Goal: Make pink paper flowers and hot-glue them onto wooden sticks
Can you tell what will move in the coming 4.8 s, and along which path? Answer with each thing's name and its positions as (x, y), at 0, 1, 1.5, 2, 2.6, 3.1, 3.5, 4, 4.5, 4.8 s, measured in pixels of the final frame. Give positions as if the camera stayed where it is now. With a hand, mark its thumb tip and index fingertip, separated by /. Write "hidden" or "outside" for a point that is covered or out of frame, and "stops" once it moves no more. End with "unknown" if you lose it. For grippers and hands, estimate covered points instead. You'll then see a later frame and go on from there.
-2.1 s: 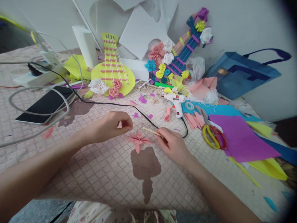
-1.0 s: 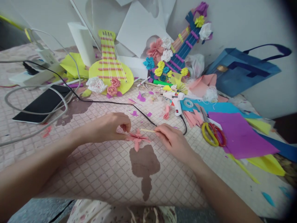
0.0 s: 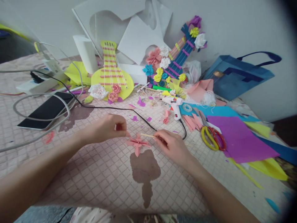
thin wooden stick: (155, 138) (154, 143) (151, 144) (150, 142) (150, 144) (150, 143) (151, 142) (155, 139) stops
pink paper flower in progress: (138, 144) (140, 142) (139, 141) (139, 141) (139, 141) (139, 141) (139, 141) (142, 147) stops
left hand: (129, 132)/(121, 133) (131, 132)/(130, 135) (114, 117)/(110, 119) (56, 106)/(51, 96) (66, 108)/(51, 91) unknown
right hand: (156, 139)/(154, 140) (154, 144)/(149, 146) (156, 144)/(150, 144) (156, 143)/(149, 141) (156, 145)/(148, 144) (156, 144)/(148, 142) (157, 143)/(148, 141) (156, 141)/(151, 140) (154, 143)/(150, 142) (156, 141)/(153, 139)

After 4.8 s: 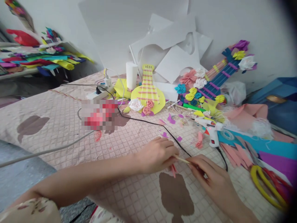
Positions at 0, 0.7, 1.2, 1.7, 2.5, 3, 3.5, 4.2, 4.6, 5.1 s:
thin wooden stick: (187, 162) (190, 169) (189, 169) (190, 167) (185, 172) (184, 169) (185, 169) stops
pink paper flower in progress: (173, 167) (172, 165) (173, 168) (171, 164) (170, 163) (170, 159) stops
left hand: (178, 160)/(177, 157) (179, 172)/(178, 166) (179, 166)/(175, 165) (174, 176)/(179, 160) (173, 167)/(174, 161) (165, 159)/(170, 160) (169, 166)/(170, 165) (171, 166)/(167, 167) (172, 165)/(171, 166) (172, 165)/(170, 166)
right hand: (192, 167)/(187, 163) (195, 172)/(191, 173) (193, 172)/(190, 171) (193, 170)/(190, 170) (187, 173)/(185, 175) (187, 172)/(184, 172) (187, 171)/(184, 172) (187, 172)/(184, 173) (187, 171)/(184, 173) (180, 172)/(178, 169)

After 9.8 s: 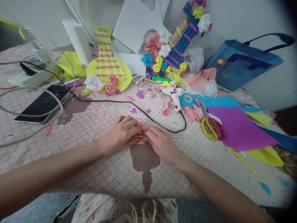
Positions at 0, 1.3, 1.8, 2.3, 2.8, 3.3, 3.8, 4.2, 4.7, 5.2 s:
thin wooden stick: (153, 137) (152, 136) (152, 136) (152, 137) (152, 137) (153, 136) (153, 137) (159, 135) (155, 137) (154, 137)
left hand: (141, 137)/(140, 137) (139, 135)/(139, 137) (140, 133)/(141, 135) (140, 127)/(138, 129) (141, 137)/(139, 136) (141, 134)/(135, 137) stops

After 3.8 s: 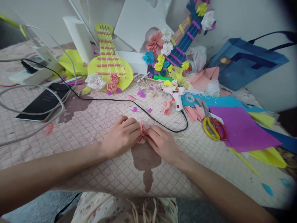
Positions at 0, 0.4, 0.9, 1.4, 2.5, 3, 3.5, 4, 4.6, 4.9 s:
thin wooden stick: (154, 136) (161, 134) (156, 136) (156, 136) (160, 134) (157, 133) stops
right hand: (145, 136)/(145, 137) (146, 136)/(143, 137) (146, 136)/(145, 138) (149, 137)/(146, 135) (162, 134)/(160, 136) (149, 133)/(148, 133) (148, 133)/(146, 135) (148, 133)/(146, 134) (148, 134)/(145, 135) (146, 134)/(145, 133)

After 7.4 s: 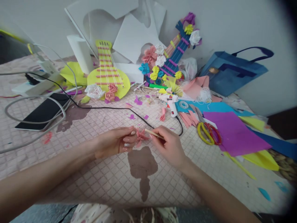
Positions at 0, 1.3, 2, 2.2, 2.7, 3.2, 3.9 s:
thin wooden stick: (158, 136) (171, 128) (168, 121) (165, 123) (163, 126) (165, 122) (166, 126)
left hand: (136, 128)/(130, 136) (135, 137)/(148, 122) (133, 128)/(132, 130) (131, 127)/(130, 128) (122, 115)/(124, 116) (82, 127)/(81, 128) (133, 123)/(133, 124)
right hand: (153, 136)/(152, 139) (166, 129)/(167, 137) (172, 124)/(165, 121) (170, 126)/(163, 123) (164, 128)/(161, 126) (166, 125)/(163, 125) (168, 127)/(168, 127)

